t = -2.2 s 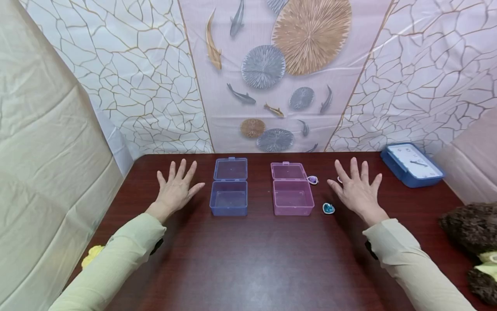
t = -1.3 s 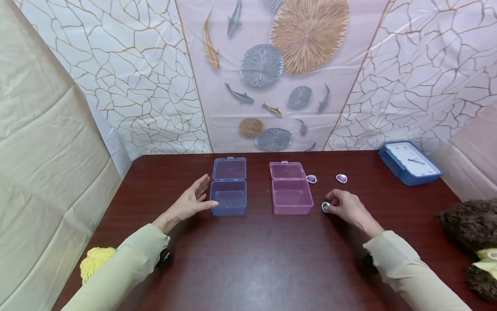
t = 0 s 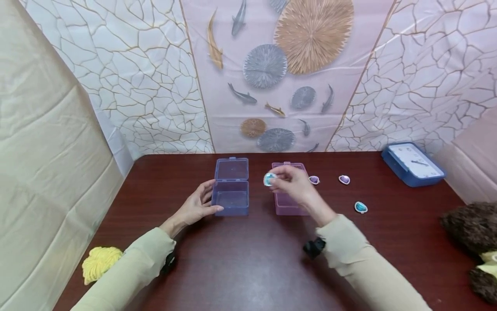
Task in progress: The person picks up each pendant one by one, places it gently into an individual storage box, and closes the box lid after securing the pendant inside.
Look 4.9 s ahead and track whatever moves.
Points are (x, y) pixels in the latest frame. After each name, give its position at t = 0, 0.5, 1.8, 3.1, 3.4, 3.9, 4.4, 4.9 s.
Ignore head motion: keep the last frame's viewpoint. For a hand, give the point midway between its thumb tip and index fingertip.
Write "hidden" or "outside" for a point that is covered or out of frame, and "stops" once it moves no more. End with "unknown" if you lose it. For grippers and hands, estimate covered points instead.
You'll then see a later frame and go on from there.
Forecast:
teal gem pendant: (269, 179) (225, 196) (220, 211) stops
right hand: (275, 178) (231, 193) (227, 204) (230, 202) (229, 201) (244, 178) (356, 188) (363, 207)

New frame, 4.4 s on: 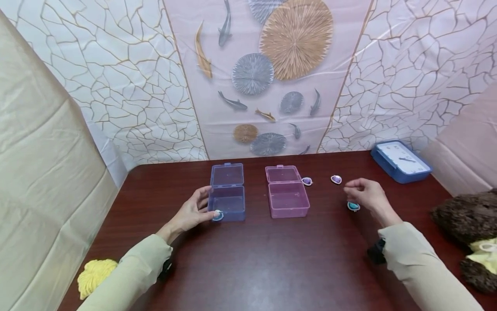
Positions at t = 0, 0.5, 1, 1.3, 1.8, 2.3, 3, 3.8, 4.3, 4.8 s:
teal gem pendant: (353, 206) (352, 205) (328, 179) (262, 176) (222, 192) (218, 197) (216, 201) (218, 203) stops
right hand: (346, 187) (355, 205) (329, 176) (269, 174) (229, 189) (225, 194) stops

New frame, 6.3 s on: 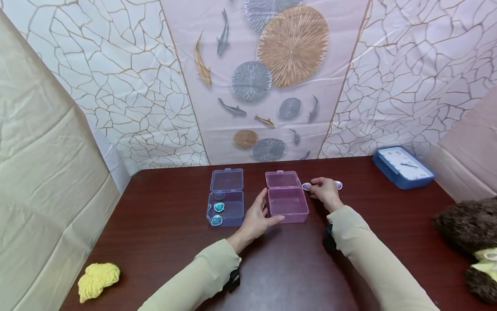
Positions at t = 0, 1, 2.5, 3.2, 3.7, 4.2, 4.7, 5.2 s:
purple gem pendant: (307, 187) (308, 187) (277, 208) (277, 215) stops
right hand: (313, 184) (313, 185) (284, 205) (283, 211) (280, 210) (317, 175) (342, 180) (339, 184)

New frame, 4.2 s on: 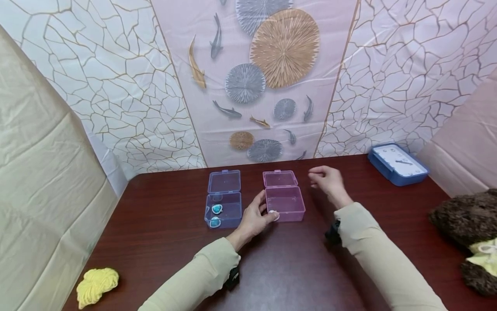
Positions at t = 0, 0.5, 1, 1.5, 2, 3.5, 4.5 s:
purple gem pendant: (333, 184) (333, 184) (332, 184) (303, 179) (280, 192) (273, 202) (272, 203)
right hand: (313, 175) (338, 178) (335, 182) (307, 178) (286, 190) (280, 200) (282, 197)

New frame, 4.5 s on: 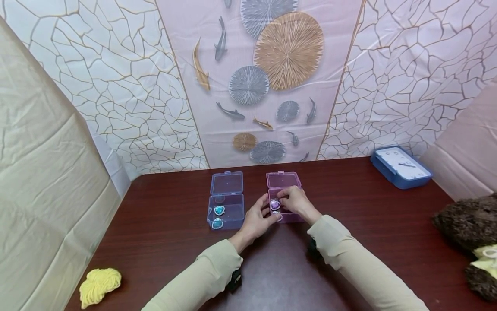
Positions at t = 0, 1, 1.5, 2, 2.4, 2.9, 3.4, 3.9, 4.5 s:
left hand: (279, 203) (279, 203) (278, 203) (280, 203) (278, 200) (278, 200) (264, 191) (215, 205) (219, 208)
right hand: (284, 199) (303, 180) (306, 185) (305, 191) (306, 194) (306, 196) (310, 187) (261, 179) (249, 178)

